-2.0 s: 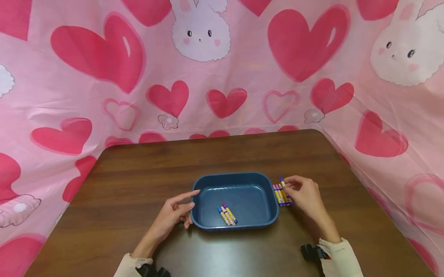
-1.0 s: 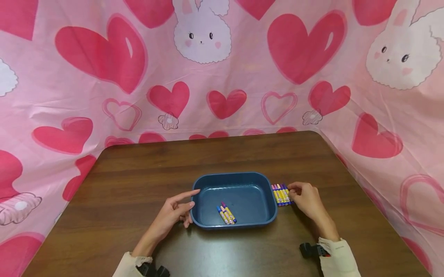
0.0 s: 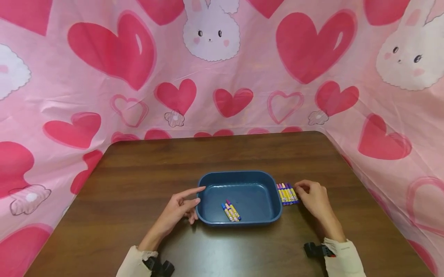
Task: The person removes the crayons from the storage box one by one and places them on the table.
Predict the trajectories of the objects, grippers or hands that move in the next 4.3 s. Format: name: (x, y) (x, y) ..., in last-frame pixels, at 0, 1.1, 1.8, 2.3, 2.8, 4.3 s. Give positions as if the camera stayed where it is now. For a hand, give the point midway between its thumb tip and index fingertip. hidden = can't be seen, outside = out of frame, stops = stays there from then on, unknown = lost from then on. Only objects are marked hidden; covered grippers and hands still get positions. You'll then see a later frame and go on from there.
purple crayon: (234, 210) (232, 208) (236, 207) (237, 202) (237, 198) (258, 184)
right hand: (297, 187) (232, 210) (234, 208) (237, 203) (237, 199) (256, 185)

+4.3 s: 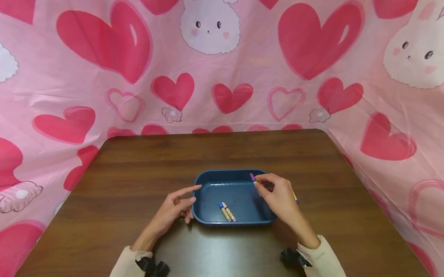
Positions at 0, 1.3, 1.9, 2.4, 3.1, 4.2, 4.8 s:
purple crayon: (256, 183) (297, 192) (297, 192) (297, 193) hidden (296, 191) (296, 191)
pale pink crayon: (230, 212) (230, 212) (230, 212) (230, 212) (230, 212) (233, 203) (231, 197)
right hand: (255, 184) (299, 186) (298, 189) (300, 188) (269, 187) (235, 207) (230, 200)

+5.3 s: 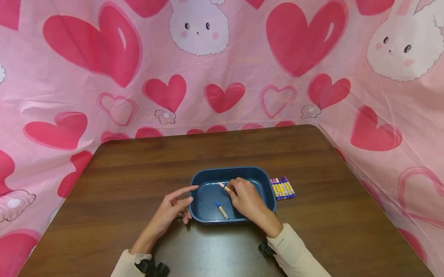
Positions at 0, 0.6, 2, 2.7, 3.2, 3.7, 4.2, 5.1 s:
pale pink crayon: (227, 189) (232, 182) (291, 184) stops
right hand: (226, 192) (232, 186) (294, 185) (295, 187) (295, 187) (291, 179) (254, 183) (219, 209)

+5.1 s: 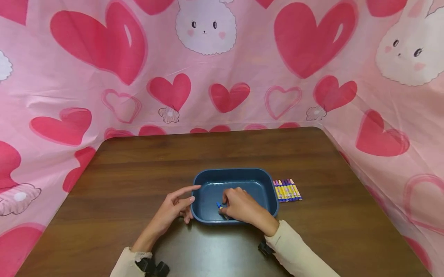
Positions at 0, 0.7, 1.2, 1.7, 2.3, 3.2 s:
light blue crayon: (222, 209) (220, 202) (220, 199) (228, 191) (270, 180) (299, 189)
right hand: (221, 211) (219, 205) (219, 203) (226, 195) (269, 178) (300, 186)

